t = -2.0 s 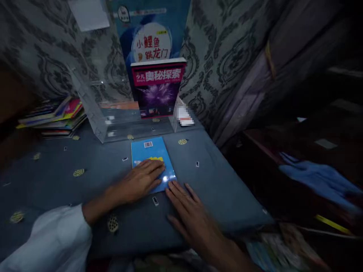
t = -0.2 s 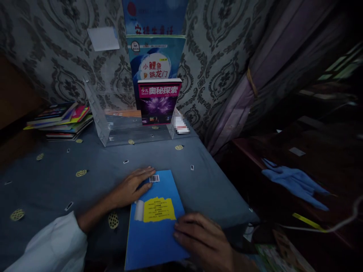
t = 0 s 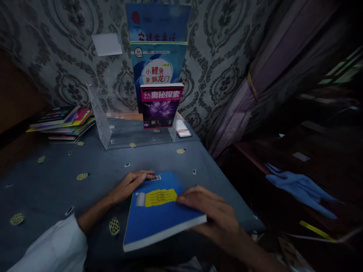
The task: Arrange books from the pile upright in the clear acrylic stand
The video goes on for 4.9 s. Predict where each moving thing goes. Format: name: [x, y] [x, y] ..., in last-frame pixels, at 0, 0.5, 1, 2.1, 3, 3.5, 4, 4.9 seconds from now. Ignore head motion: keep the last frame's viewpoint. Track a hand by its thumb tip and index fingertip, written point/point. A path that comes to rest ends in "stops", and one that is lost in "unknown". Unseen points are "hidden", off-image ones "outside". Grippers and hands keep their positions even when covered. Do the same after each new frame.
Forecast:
blue book with a yellow heart cover: [159, 204] [162, 196] [151, 159] [152, 170] stops
left hand: [147, 173]/[157, 178] [124, 161]/[150, 172] [137, 160]/[143, 158] [137, 158]/[139, 153] [153, 153]/[157, 148] [157, 153]/[163, 147] [156, 153]/[163, 148] [159, 156]/[164, 151]
right hand: [183, 224]/[174, 198] [167, 176]/[161, 170] [161, 167]/[166, 173] [161, 155]/[157, 150] [163, 155]/[158, 144] [164, 155]/[161, 141] [164, 155]/[159, 145] [163, 162]/[157, 156]

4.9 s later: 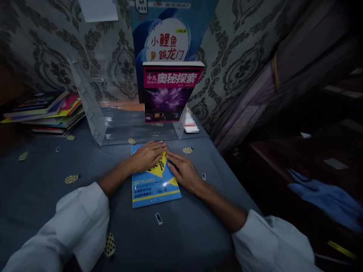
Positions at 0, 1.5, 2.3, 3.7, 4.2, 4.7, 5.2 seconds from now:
blue book with a yellow heart cover: [154, 173] [153, 173] [152, 173] [152, 173] [152, 173] [147, 176] [141, 171]
left hand: [162, 156]/[168, 149] [170, 179]/[175, 166] [178, 222]/[188, 202] [126, 229]/[145, 219] [127, 230]/[145, 220] [116, 220]/[132, 213] [118, 178]/[122, 172]
right hand: [167, 163]/[160, 155] [170, 202]/[171, 165] [173, 196]/[167, 172] [150, 235]/[139, 207] [162, 235]/[155, 203] [161, 249]/[155, 216] [131, 232]/[125, 214]

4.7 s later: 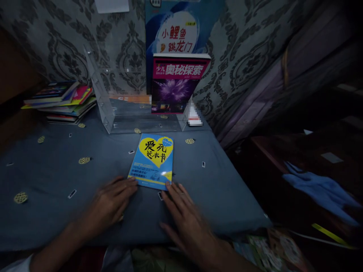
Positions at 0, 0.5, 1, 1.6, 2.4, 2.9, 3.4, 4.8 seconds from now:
blue book with a yellow heart cover: [153, 160] [147, 157] [147, 157] [144, 153] [144, 155] [144, 154] [144, 154] [142, 157]
left hand: [126, 194]/[139, 190] [127, 161]/[130, 157] [132, 159]/[135, 151] [169, 162]/[168, 149] [166, 158]/[166, 151] [166, 158]/[166, 151] [167, 159]/[166, 151] [157, 150]/[154, 147]
right hand: [163, 221]/[159, 193] [138, 204]/[133, 190] [171, 160]/[166, 155] [180, 152]/[172, 146] [181, 151]/[175, 146] [181, 151]/[175, 145] [181, 152]/[174, 148] [173, 157]/[166, 153]

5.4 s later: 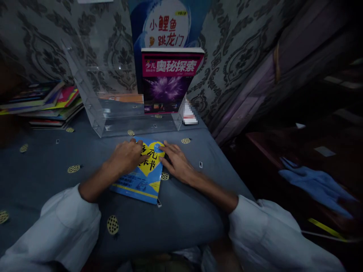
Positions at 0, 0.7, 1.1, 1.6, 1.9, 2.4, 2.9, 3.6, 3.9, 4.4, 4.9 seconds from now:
blue book with a yellow heart cover: [141, 168] [144, 163] [145, 156] [145, 155] [146, 154] [146, 154] [145, 155] [134, 162] [130, 162] stops
left hand: [147, 154]/[139, 147] [151, 186]/[162, 167] [150, 176]/[162, 163] [152, 176]/[159, 170] [154, 177]/[157, 174] [155, 176]/[159, 172] [156, 179]/[158, 174] [159, 152]/[150, 145] [153, 152]/[148, 148] [152, 149]/[148, 150] [152, 149]/[148, 150]
right hand: [159, 157]/[156, 148] [157, 150]/[154, 141] [158, 147]/[154, 139] [163, 160]/[156, 149] [165, 171]/[158, 157] [165, 171]/[158, 158] [161, 179]/[158, 159] [148, 214]/[141, 196] [155, 174]/[152, 179] [168, 142]/[163, 135] [167, 143]/[162, 135]

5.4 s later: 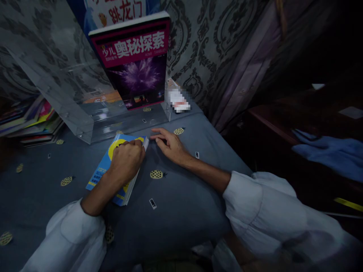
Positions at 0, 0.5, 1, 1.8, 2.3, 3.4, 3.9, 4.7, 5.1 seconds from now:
blue book with a yellow heart cover: [119, 166] [118, 167] [119, 166] [135, 164] [137, 164] [136, 166] [135, 167] stops
left hand: [141, 146]/[138, 149] [141, 146]/[137, 149] [145, 150]/[141, 149] [121, 147]/[117, 148] [125, 148]/[123, 142] [128, 146]/[132, 137] [131, 145]/[136, 137] [138, 143]/[146, 135] [137, 142]/[147, 134]
right hand: [156, 139]/[148, 131] [156, 140]/[148, 131] [155, 144]/[144, 136] [143, 146]/[137, 135] [142, 152]/[139, 137] [142, 153]/[140, 137] [141, 154]/[140, 137] [143, 153]/[141, 136] [144, 153]/[141, 138]

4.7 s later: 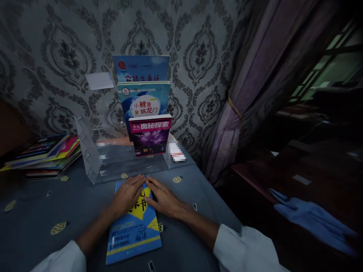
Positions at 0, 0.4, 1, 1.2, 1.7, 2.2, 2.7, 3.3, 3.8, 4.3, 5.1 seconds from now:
blue book with a yellow heart cover: [134, 217] [134, 217] [134, 216] [134, 215] [134, 216] [134, 211] stops
left hand: [140, 187]/[148, 180] [140, 186]/[149, 179] [140, 189]/[151, 180] [139, 189]/[151, 181] [145, 191]/[153, 184] [145, 187]/[150, 180] [146, 191]/[151, 184] [147, 200]/[153, 192] [149, 211]/[156, 201] [150, 221]/[158, 210] [153, 244]/[161, 226]
right hand: [144, 199]/[143, 181] [145, 199]/[143, 183] [148, 201]/[145, 187] [148, 205]/[145, 191] [146, 236]/[145, 202] [155, 243]/[146, 210] [154, 240]/[146, 210] [153, 240]/[146, 210] [156, 240]/[149, 217] [158, 243]/[150, 226] [164, 256]/[153, 243]

